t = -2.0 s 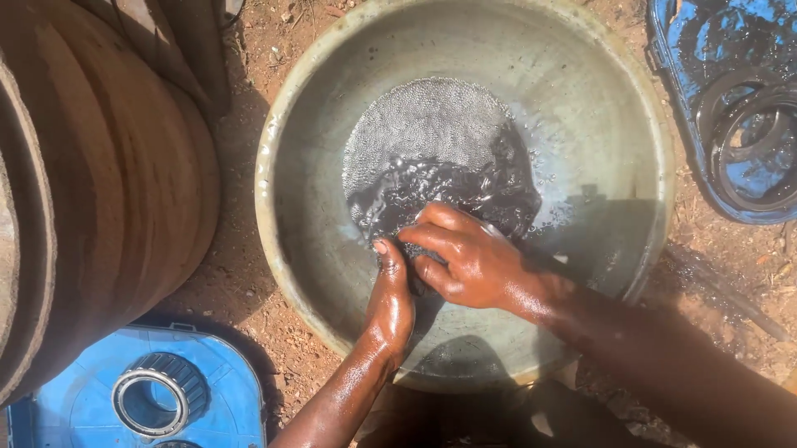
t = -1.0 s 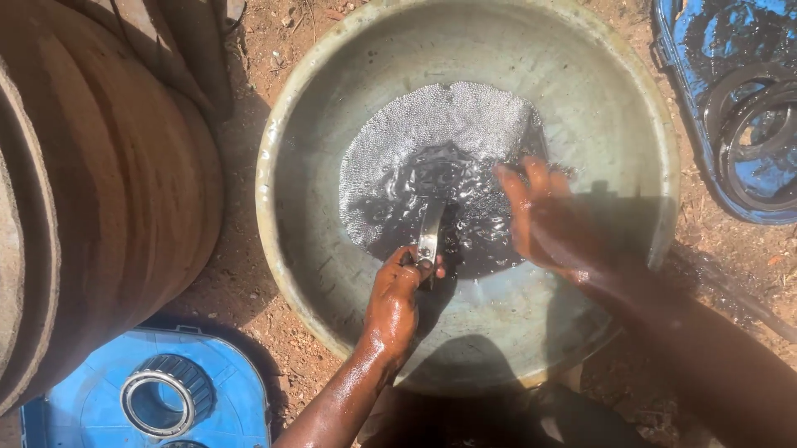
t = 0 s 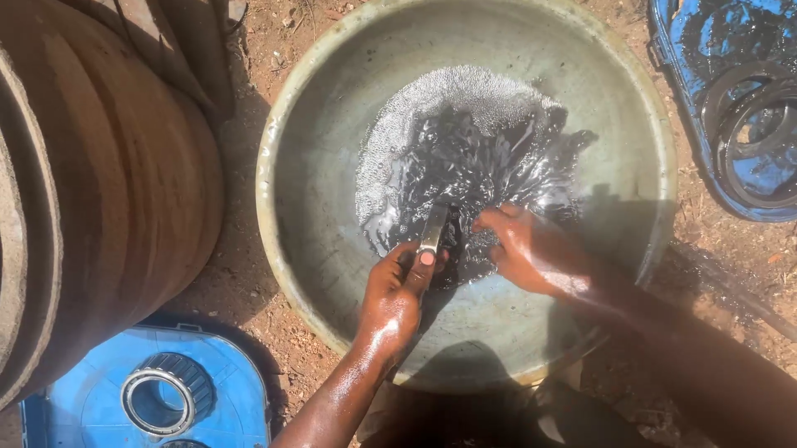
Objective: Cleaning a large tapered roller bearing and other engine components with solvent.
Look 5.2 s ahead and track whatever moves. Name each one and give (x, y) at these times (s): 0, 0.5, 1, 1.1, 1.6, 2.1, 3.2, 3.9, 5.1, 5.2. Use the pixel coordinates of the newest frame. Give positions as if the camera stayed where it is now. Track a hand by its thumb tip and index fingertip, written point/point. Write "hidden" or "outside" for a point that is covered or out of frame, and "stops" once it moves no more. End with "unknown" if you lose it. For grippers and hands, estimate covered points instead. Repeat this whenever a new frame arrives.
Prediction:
steel ring nut: (437, 230) (448, 236) (435, 254) (442, 247) (444, 234) (452, 265) (457, 250) (458, 265) (462, 262) (473, 251)
dark scouring pad: hidden hidden hidden hidden hidden (475, 249) hidden (482, 269) hidden hidden
left hand: (429, 252)/(442, 254) (446, 269)/(444, 249) (447, 271)/(426, 204) (453, 267)/(425, 206) (446, 259)/(449, 250) (465, 280)/(458, 274) (463, 286)/(459, 272) (475, 288)/(464, 254) (479, 277)/(467, 266) (479, 275)/(470, 273)
right hand: (493, 224)/(488, 218) (457, 262)/(446, 234) (443, 271)/(435, 249) (455, 242)/(449, 216) (506, 233)/(496, 191) (466, 265)/(456, 240) (506, 253)/(490, 240) (477, 268)/(468, 248) (479, 262)/(476, 253) (483, 233)/(482, 229)

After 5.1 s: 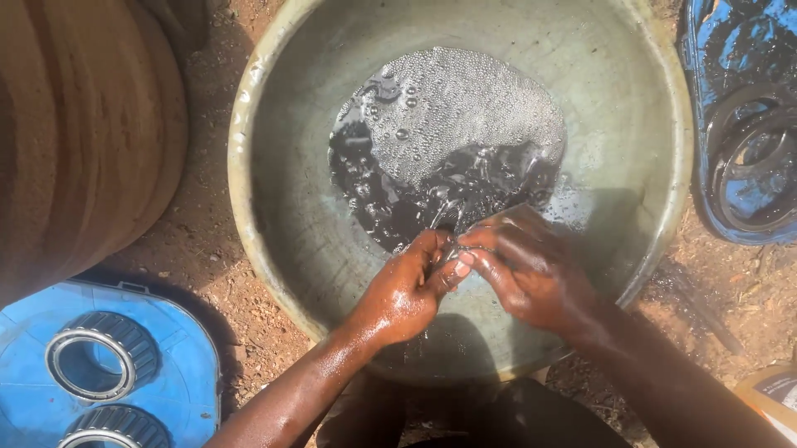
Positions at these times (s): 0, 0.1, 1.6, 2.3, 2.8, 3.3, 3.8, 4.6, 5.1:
steel ring nut: (451, 249) (464, 239) (454, 249) (464, 230) (464, 230) (458, 227) (454, 178) (447, 158) (444, 154)
dark scouring pad: hidden hidden (478, 254) (487, 184) (485, 191) (483, 197) (492, 186) (477, 183) (483, 184)
left hand: (468, 267)/(454, 254) (468, 264)/(456, 262) (470, 260)/(450, 224) (471, 264)/(451, 233) (468, 268)/(456, 242) (464, 249)/(468, 251) (471, 194)/(468, 206) (457, 184)/(470, 169) (457, 183)/(434, 154)
right hand: (470, 251)/(469, 241) (476, 221)/(476, 217) (472, 237)/(463, 218) (483, 188)/(478, 165) (501, 233)/(492, 202) (490, 205)/(478, 183) (483, 208)/(484, 177) (455, 181)/(463, 155) (476, 197)/(483, 142)

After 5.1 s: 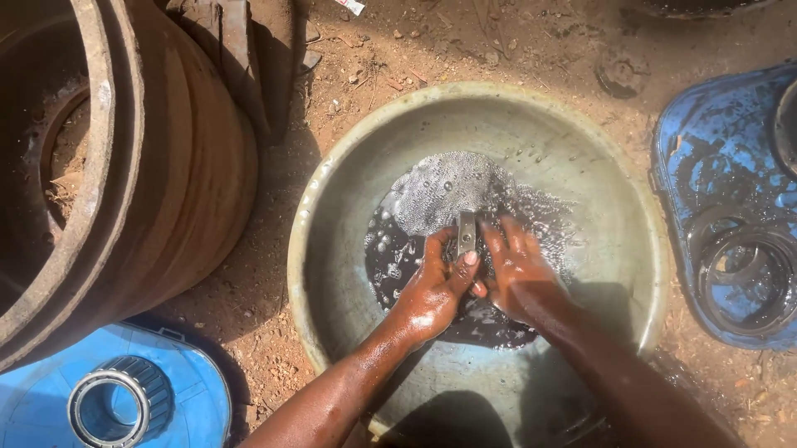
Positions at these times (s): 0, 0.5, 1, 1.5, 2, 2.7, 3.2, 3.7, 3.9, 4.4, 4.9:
steel ring nut: (467, 236) (473, 249) (466, 266) (456, 251) (464, 244) (455, 242) (462, 245) (456, 245) (451, 240) (448, 257) (462, 290)
dark scouring pad: (498, 263) (501, 266) (478, 235) (497, 264) (497, 272) (498, 282) (483, 216) (506, 249) (491, 265) (492, 280) (479, 271)
left hand: (477, 260)/(458, 237) (475, 275)/(471, 257) (476, 290)/(474, 275) (469, 288)/(471, 261) (475, 265)/(466, 262) (467, 263)/(466, 252) (471, 265)/(480, 275) (464, 260)/(473, 268) (461, 258)/(466, 264) (463, 255)/(465, 262) (472, 306)/(480, 287)
right hand: (492, 276)/(498, 230) (500, 291)/(498, 259) (471, 248)/(470, 225) (502, 280)/(504, 250) (501, 305)/(506, 250) (489, 296)/(492, 265) (468, 216)/(476, 199) (498, 258)/(500, 232) (483, 282)/(493, 244) (487, 296)/(487, 263) (463, 280)/(471, 255)

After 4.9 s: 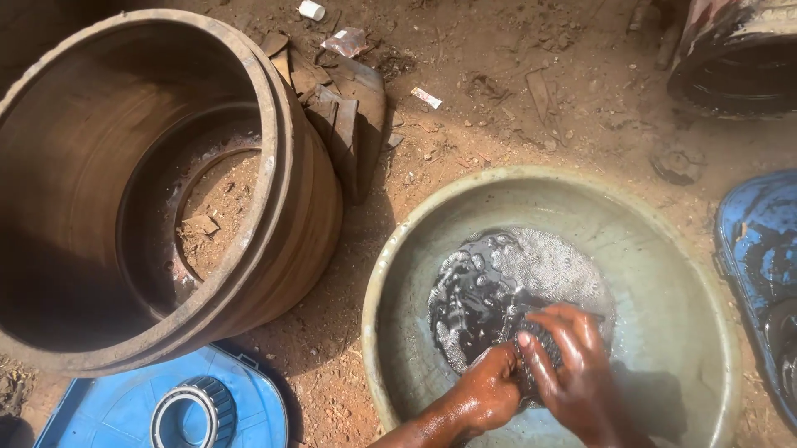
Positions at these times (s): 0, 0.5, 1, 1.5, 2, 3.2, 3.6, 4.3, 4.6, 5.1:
steel ring nut: (517, 355) (516, 346) (529, 330) (527, 336) (513, 337) (519, 327) (520, 324) (530, 326) (531, 329) (536, 331)
dark scouring pad: (538, 336) (543, 340) (556, 358) (569, 323) (562, 341) (558, 346) (558, 344) hidden hidden hidden
left hand: (526, 372)/(534, 355) (538, 368)/(537, 370) (535, 362)/(533, 357) (533, 374)/(532, 360) (529, 367)/(511, 361) (528, 355)/(515, 345) (530, 351)/(522, 345) (539, 360)/(534, 349) (540, 362)/(536, 352) (539, 361)/(540, 351)
right hand: (522, 342)/(531, 320) (548, 364)/(555, 318) (544, 366)/(553, 335) (558, 324)/(565, 303) (544, 375)/(557, 335) (548, 388)/(569, 336) (546, 382)/(568, 330) (549, 363)/(531, 339) (549, 366)/(537, 346) (550, 371)/(543, 345)

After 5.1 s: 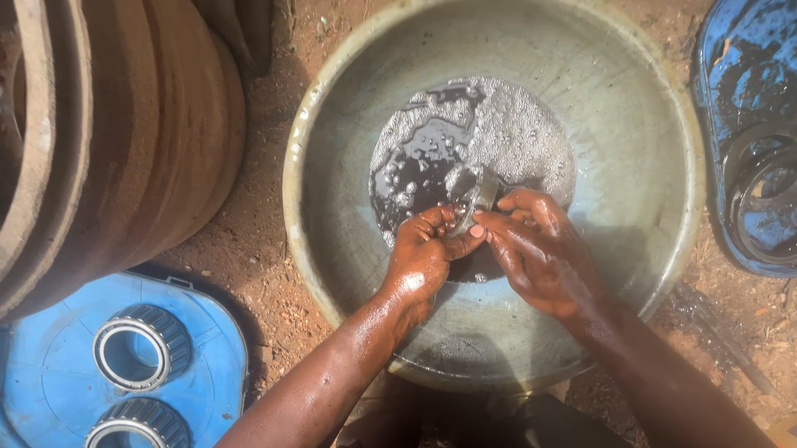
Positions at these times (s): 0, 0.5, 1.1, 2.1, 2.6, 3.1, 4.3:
steel ring nut: (474, 199) (453, 193) (458, 207) (455, 206) (452, 212) (452, 210) (466, 241)
dark scouring pad: hidden (513, 205) (511, 219) (496, 228) (467, 207) (504, 193) (460, 293)
left hand: (479, 230)/(481, 219) (459, 209)/(452, 223) (476, 238)/(459, 214) (463, 243)/(465, 206) (457, 243)/(459, 201) (474, 249)/(461, 219) (416, 215)/(454, 230)
right hand: (491, 239)/(482, 213) (500, 253)/(508, 206) (507, 230)/(502, 202) (484, 231)/(483, 204) (463, 215)/(465, 188) (493, 234)/(498, 191) (452, 291)/(458, 261)

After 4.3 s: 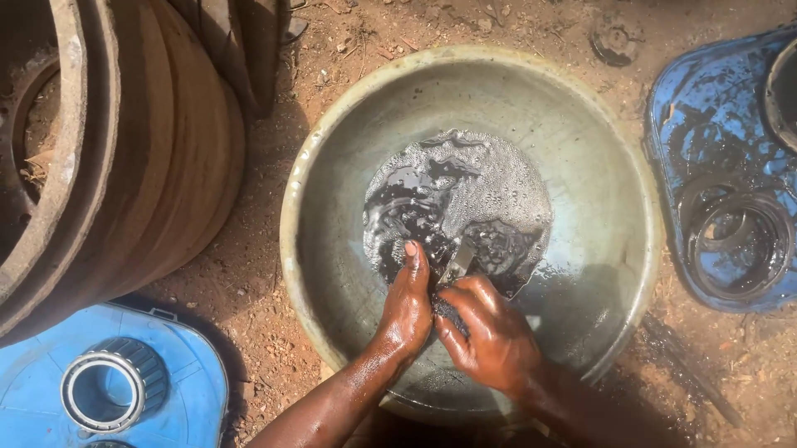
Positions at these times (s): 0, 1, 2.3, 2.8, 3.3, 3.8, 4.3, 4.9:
steel ring nut: (455, 268) (455, 267) (438, 258) (450, 255) (451, 256) (466, 257) (648, 294) (728, 356)
dark scouring pad: (450, 314) (484, 266) (479, 253) (509, 265) stops
left hand: (409, 244)/(444, 258) (459, 273)/(460, 269) (428, 243)/(445, 251) (435, 251)/(442, 246) (434, 239)/(444, 266) (413, 238)/(421, 247) (441, 266)/(449, 276) (427, 268)/(422, 273)
right hand: (443, 315)/(448, 287) (494, 284)/(487, 248) (467, 298)/(470, 275) (442, 303)/(454, 288) (452, 302)/(458, 279) (515, 253)/(501, 260) (693, 318)/(681, 307) (712, 385)/(730, 398)

